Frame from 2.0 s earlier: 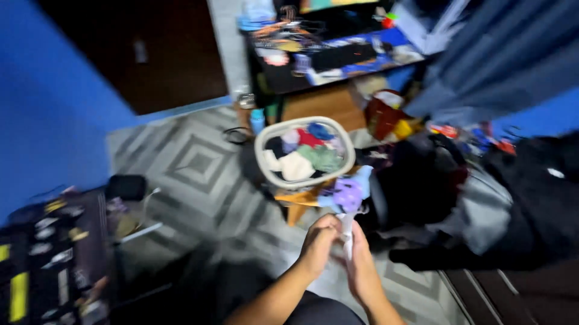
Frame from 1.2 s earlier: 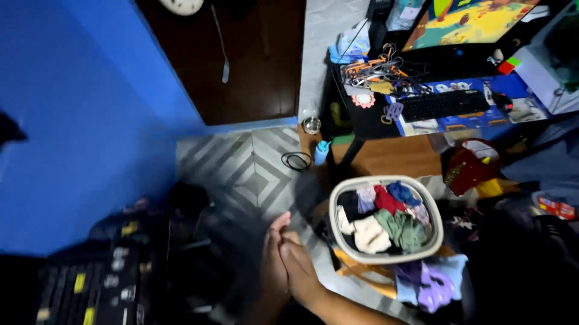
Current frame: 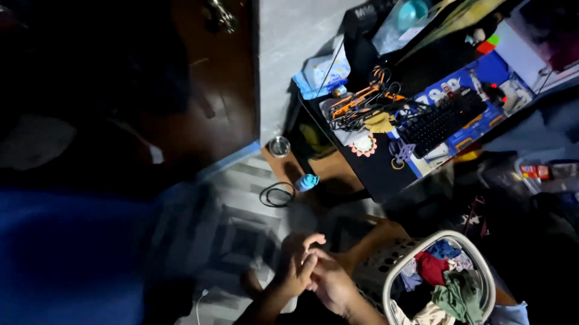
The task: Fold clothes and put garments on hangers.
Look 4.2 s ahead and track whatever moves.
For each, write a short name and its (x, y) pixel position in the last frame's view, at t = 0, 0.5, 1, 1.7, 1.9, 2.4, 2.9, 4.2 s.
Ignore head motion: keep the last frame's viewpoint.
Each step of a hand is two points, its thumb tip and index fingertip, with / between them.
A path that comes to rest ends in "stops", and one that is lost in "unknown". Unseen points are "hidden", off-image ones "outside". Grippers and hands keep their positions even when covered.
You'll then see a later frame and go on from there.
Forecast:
red garment: (432, 268) (432, 268) (432, 268) (432, 268) (432, 268) (432, 268) (432, 268) (443, 270)
cream garment with black trim: (430, 316) (430, 316) (430, 316) (430, 316) (430, 316) (430, 316) (420, 313) outside
left hand: (313, 253)/(316, 238) (280, 212)/(273, 202) (288, 217)/(278, 210) (293, 214)/(289, 210) (293, 234)/(290, 228) (328, 240)/(329, 231) (393, 273)/(394, 264) (407, 295)/(405, 285)
right hand: (312, 258)/(304, 258) (325, 181)/(322, 184) (334, 140)/(340, 136) (327, 181)/(329, 178) (309, 216)/(309, 211) (412, 287)/(414, 284) (424, 311)/(427, 307) (462, 281)/(459, 277)

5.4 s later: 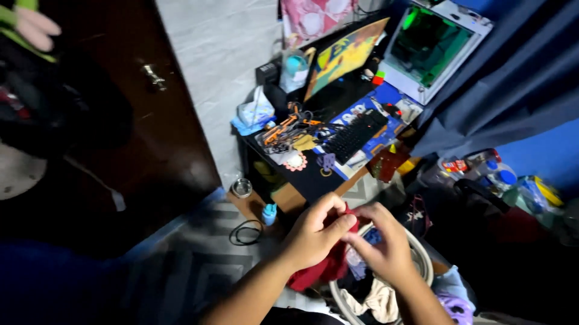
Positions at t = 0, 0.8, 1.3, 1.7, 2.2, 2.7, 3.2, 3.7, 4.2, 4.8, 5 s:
red garment: (326, 264) (263, 201) (265, 249) (240, 224) (268, 143) (227, 248) (213, 202) (228, 223) (250, 184) (265, 168) (265, 171)
left hand: (349, 217)/(341, 217) (243, 211)/(254, 172) (200, 199)/(189, 194) (173, 223)/(180, 211) (190, 219)/(196, 210) (197, 243)/(199, 236) (211, 201)/(222, 200) (222, 209)/(237, 200) (225, 200)/(222, 194) (264, 166)/(260, 166) (260, 170)/(256, 171)
right hand: (346, 237)/(357, 218) (269, 258)/(271, 244) (356, 212)/(349, 213) (333, 213)/(339, 213) (321, 219)/(322, 206) (280, 204)/(280, 195) (227, 217)/(226, 210) (237, 201)/(234, 201) (290, 166)/(288, 166) (319, 139)/(319, 141) (319, 127)/(320, 128)

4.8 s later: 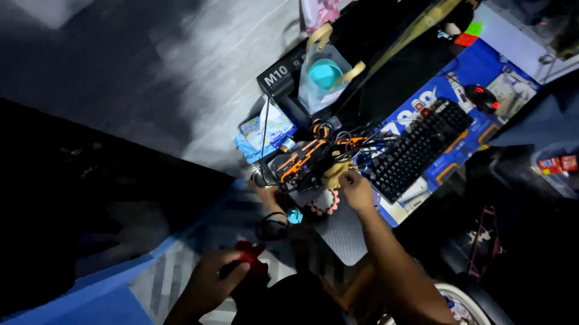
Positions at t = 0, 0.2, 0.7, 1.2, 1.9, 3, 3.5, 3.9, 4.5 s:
red garment: (249, 262) (256, 244) (258, 209) (238, 221) (240, 216) (234, 215) (223, 211) (201, 235) outside
orange plastic hanger: (303, 158) (303, 158) (303, 158) (303, 158) (308, 147) (317, 123) (347, 154) (345, 238) outside
left hand: (245, 270)/(240, 265) (244, 256)/(242, 248) (245, 245)/(232, 225) (234, 246)/(215, 223) (232, 243)/(216, 220) (227, 236)/(218, 215) (188, 236)/(194, 195) (196, 259)/(205, 238) outside/(148, 311)
right hand: (340, 177)/(340, 176) (343, 157)/(345, 155) (336, 134)/(339, 129) (325, 129)/(327, 115) (333, 128)/(331, 124) (351, 113)/(355, 106) (427, 150)/(424, 150) (454, 258)/(442, 260) outside

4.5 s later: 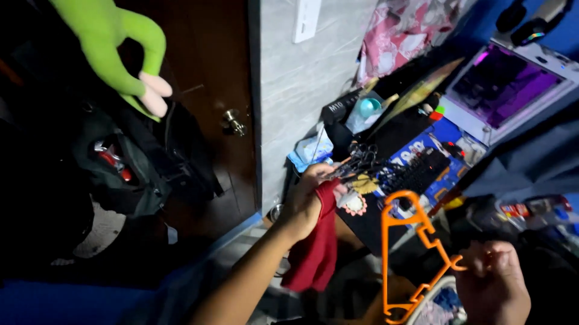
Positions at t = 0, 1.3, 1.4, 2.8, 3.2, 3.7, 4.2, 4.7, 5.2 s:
red garment: (315, 244) outside outside outside outside outside outside outside outside
orange plastic hanger: (414, 255) outside (548, 287) hidden hidden (338, 273) (390, 315) outside outside
left hand: (329, 190)/(329, 171) (476, 263)/(476, 254) (490, 270)/(490, 263) (461, 322)/(459, 314) (397, 307)/(396, 299) (379, 319)/(367, 302) outside/(393, 321) outside outside
right hand: (506, 258)/(491, 260) outside outside outside (491, 310)/(497, 309) (418, 307)/(422, 304) outside/(435, 324) outside outside

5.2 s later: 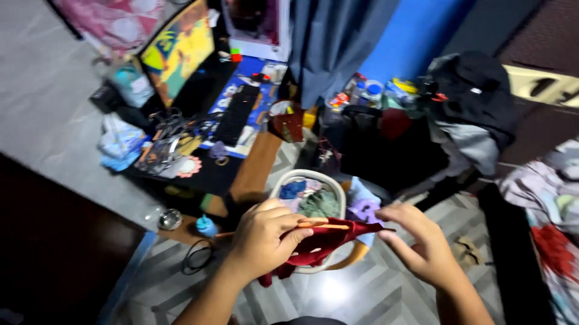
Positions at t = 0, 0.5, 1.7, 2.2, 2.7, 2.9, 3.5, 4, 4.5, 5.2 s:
red garment: (321, 240) (414, 270) (456, 206) (500, 171) (513, 173) (512, 181) (551, 125) (577, 89) (500, 87) hidden
orange plastic hanger: (318, 223) (428, 245) (468, 164) (507, 148) (527, 144) (528, 151) (569, 83) outside (465, 78) hidden
left hand: (310, 232)/(308, 223) (408, 252)/(404, 240) (460, 167)/(458, 154) (499, 150)/(495, 148) (517, 146)/(513, 144) (524, 150)/(520, 148) (462, 152)/(461, 136) (422, 171)/(418, 158) (369, 217)/(361, 207) (306, 245)/(300, 240)
right hand: (383, 233)/(381, 213) (445, 263)/(447, 249) (493, 194)/(481, 182) (533, 168)/(534, 158) (546, 166)/(545, 149) (540, 176)/(531, 172) unknown

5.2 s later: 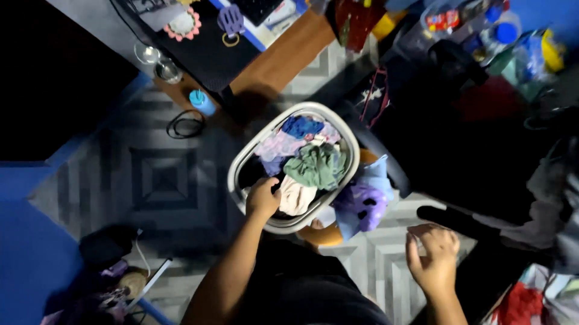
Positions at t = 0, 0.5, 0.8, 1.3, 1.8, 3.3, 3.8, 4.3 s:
cream garment with black trim: (295, 196) (295, 196) (285, 184) (291, 188) (335, 210) (174, 295) (68, 310) (102, 297)
left hand: (279, 189)/(276, 180) (277, 190)/(275, 188) (273, 183)/(273, 179) (290, 194)/(295, 185) (232, 192)/(225, 182) (109, 310)/(119, 243) (37, 286)/outside (115, 301)/(150, 256)
right hand: (411, 239)/(413, 231) (372, 230)/(372, 224) (330, 220)/(330, 215) (304, 207)/(307, 182) (414, 166)/(411, 174) (278, 253)/(279, 247) (155, 242)/(144, 240) (36, 285)/(19, 245)

